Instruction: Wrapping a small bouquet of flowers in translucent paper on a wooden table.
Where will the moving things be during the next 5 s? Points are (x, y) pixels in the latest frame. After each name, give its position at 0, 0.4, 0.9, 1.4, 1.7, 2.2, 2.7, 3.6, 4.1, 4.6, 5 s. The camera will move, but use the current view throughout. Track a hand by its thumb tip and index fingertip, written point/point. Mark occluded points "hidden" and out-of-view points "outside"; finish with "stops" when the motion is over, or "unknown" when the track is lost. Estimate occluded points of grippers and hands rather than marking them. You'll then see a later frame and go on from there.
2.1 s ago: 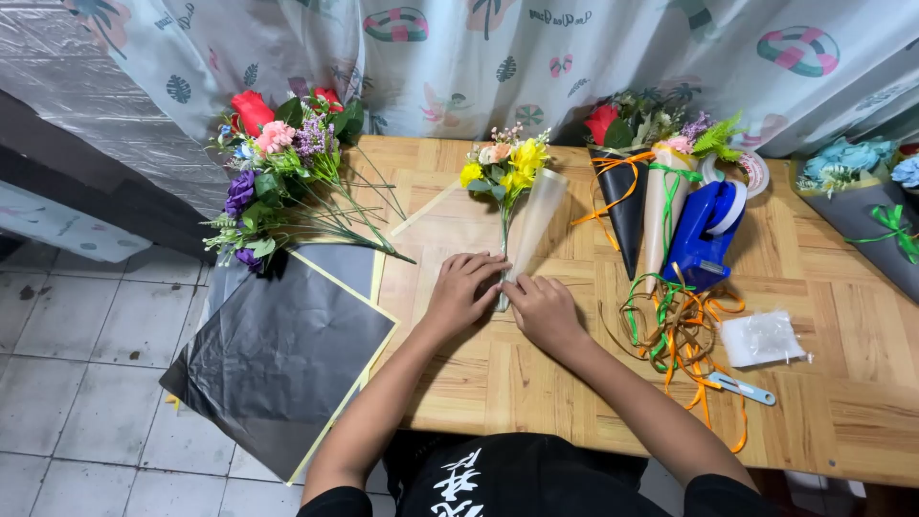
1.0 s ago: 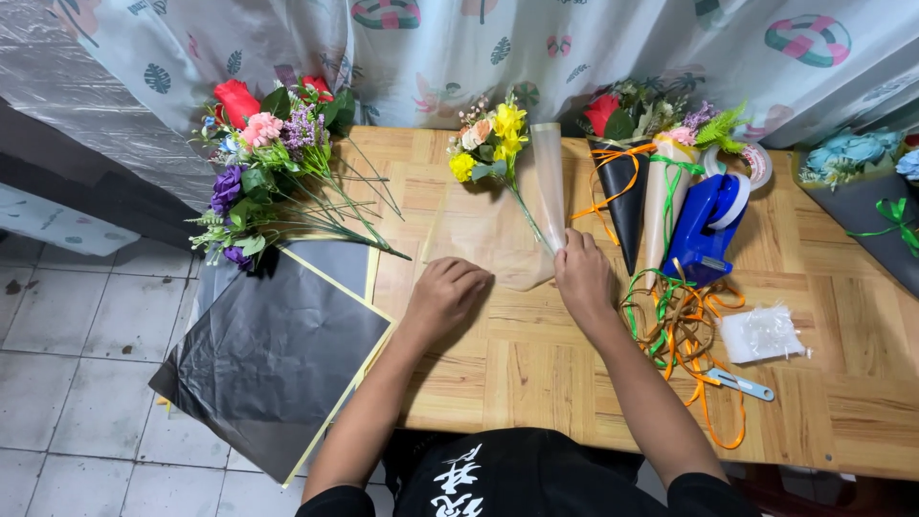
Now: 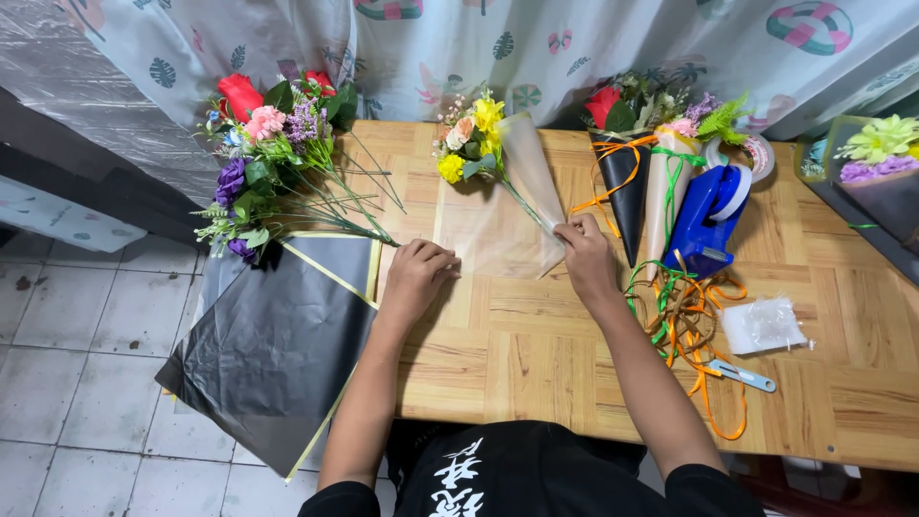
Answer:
small yellow and peach flower bouquet: (484, 149) (479, 148) (475, 147) (478, 145) (479, 141) (477, 141) (464, 148) (465, 150) (467, 151) (462, 152) (456, 153)
translucent wrapping paper sheet: (498, 207) (491, 203) (486, 196) (489, 196) (491, 193) (491, 193) (492, 188) (503, 188) (509, 188) (506, 186) (500, 187)
left hand: (457, 271)/(454, 263) (450, 254)/(446, 255) (442, 242)/(442, 243) (452, 173)/(447, 153) (461, 148)/(451, 127) (464, 146)/(453, 138) (440, 168)/(444, 167) (443, 198)/(467, 182) (460, 207)/(474, 190) (466, 189)/(460, 175) (464, 186)/(442, 182)
right hand: (564, 234)/(557, 232) (542, 261)/(548, 238) (540, 254)/(539, 239) (539, 253)/(535, 249) (538, 252)/(535, 248) (545, 250)/(541, 249) (560, 231)/(554, 228) (578, 216)/(580, 206) (588, 215)/(600, 215) (579, 215)/(577, 209) (561, 225)/(570, 209)

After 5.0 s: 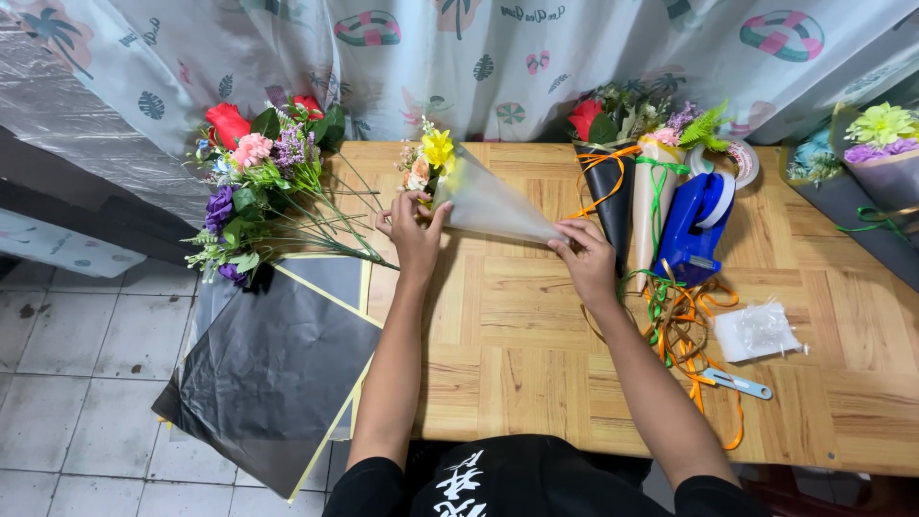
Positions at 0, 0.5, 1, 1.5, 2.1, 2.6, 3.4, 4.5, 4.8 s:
translucent wrapping paper sheet: (487, 204) (483, 203) (491, 200) (507, 207) (504, 202) stops
left hand: (450, 205)/(428, 201) (441, 201)/(431, 203) (412, 200)/(433, 210) (457, 218)/(457, 233) (511, 243)/(517, 228) (509, 244)/(521, 234) (509, 243)/(520, 236) (504, 246)/(519, 230) (503, 246)/(519, 226)
right hand: (549, 239)/(557, 223) (565, 229)/(564, 224) (555, 238)/(558, 227) (573, 234)/(587, 209) (541, 251)/(538, 239) (540, 242)/(541, 233) (527, 224)/(529, 224) (592, 200)/(591, 194) (689, 224)/(683, 224)

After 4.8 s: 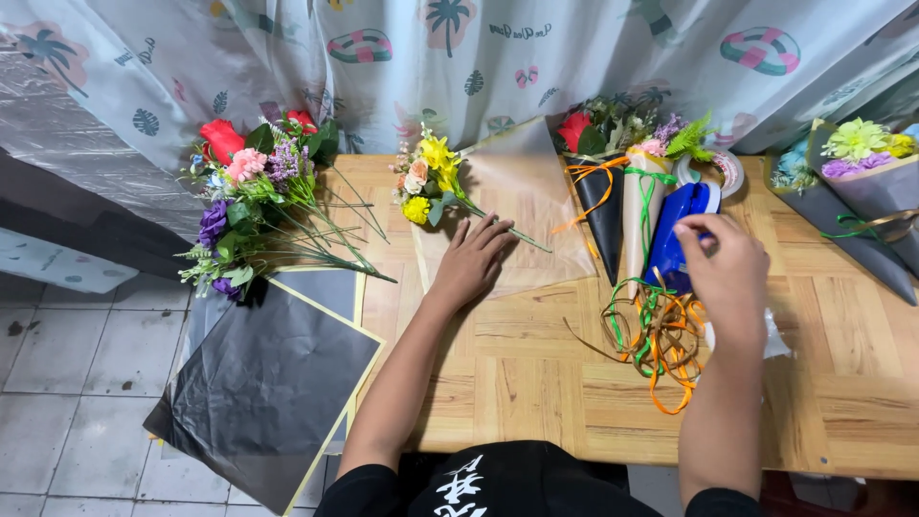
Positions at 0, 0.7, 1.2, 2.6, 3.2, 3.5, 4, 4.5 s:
right hand: (681, 231)/(676, 231) (696, 242)/(685, 254) (697, 229)/(691, 236) (696, 303)/(696, 314) (664, 289)/(660, 288) (573, 240)/(567, 239) (524, 233)/(517, 231) (516, 230)/(513, 228)

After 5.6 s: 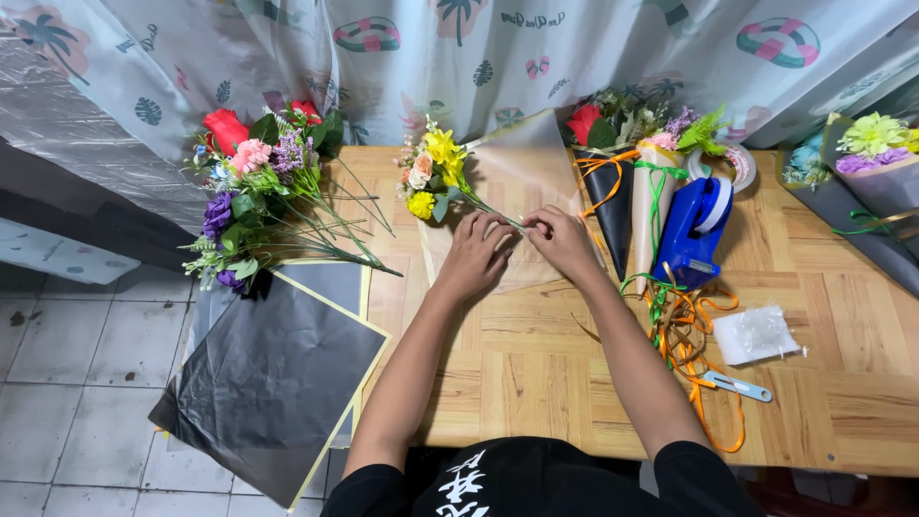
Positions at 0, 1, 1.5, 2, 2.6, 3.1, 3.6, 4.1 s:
left hand: (509, 250)/(514, 233) (512, 251)/(515, 236) (512, 251)/(515, 235) (510, 252)/(517, 237) (510, 259)/(524, 257) stops
right hand: (528, 234)/(523, 224) (524, 231)/(530, 226) (528, 234)/(530, 225) (530, 253)/(520, 211) (543, 231)/(515, 224) (548, 229)/(516, 210) (522, 236)/(524, 226) (533, 223)/(525, 221)

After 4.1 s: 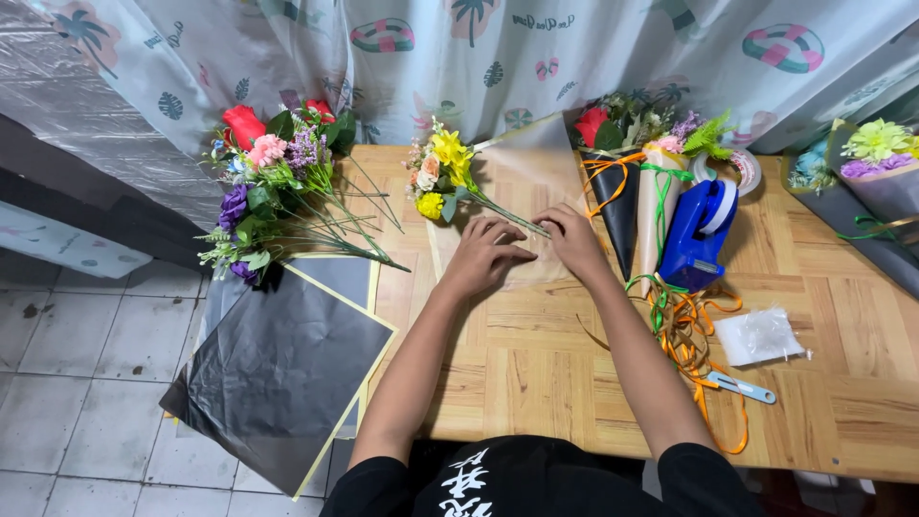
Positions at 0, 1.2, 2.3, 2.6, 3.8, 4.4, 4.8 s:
left hand: (513, 257)/(529, 258) (514, 256)/(531, 257) (518, 257)/(520, 257) (506, 244)/(517, 234) (496, 247)/(511, 226) (492, 250)/(522, 232) (499, 248)/(522, 236)
right hand: (541, 221)/(532, 219) (538, 228)/(537, 221) (567, 214)/(556, 214) (557, 234)/(553, 228) (539, 235)/(537, 227) (528, 240)/(532, 238) (536, 247)/(539, 238)

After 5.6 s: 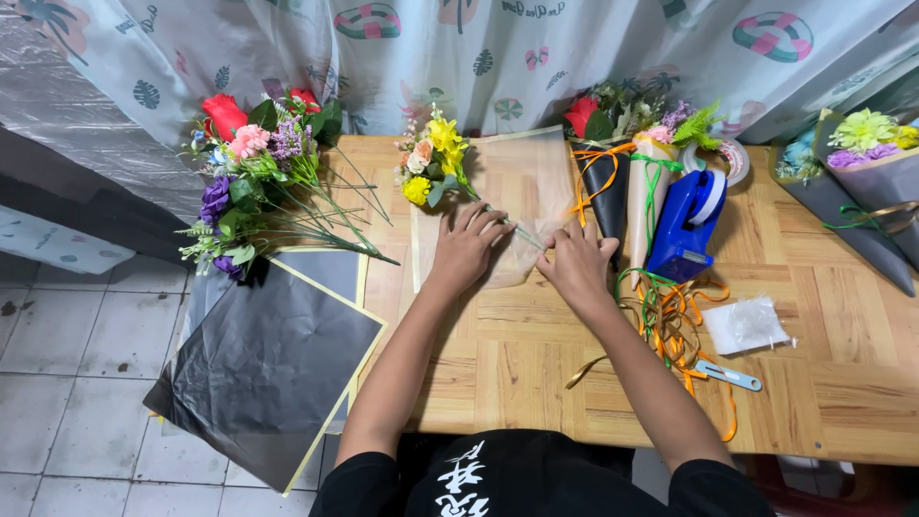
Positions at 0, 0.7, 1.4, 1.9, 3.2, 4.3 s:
small yellow and peach flower bouquet: (441, 164) (441, 164) (429, 162) (426, 163) (429, 212) (433, 215)
translucent wrapping paper sheet: (494, 204) (492, 206) (483, 206) (481, 206) (497, 218) (493, 231)
left hand: (490, 238)/(510, 230) (495, 237)/(511, 230) (479, 237)/(496, 233) (472, 239)/(492, 234) (506, 262)/(518, 235) (505, 262)/(520, 234)
right hand: (541, 256)/(552, 251) (526, 278)/(560, 231) (551, 239)/(586, 217) (537, 238)/(550, 238) (553, 222)/(564, 214) (548, 225)/(549, 221)

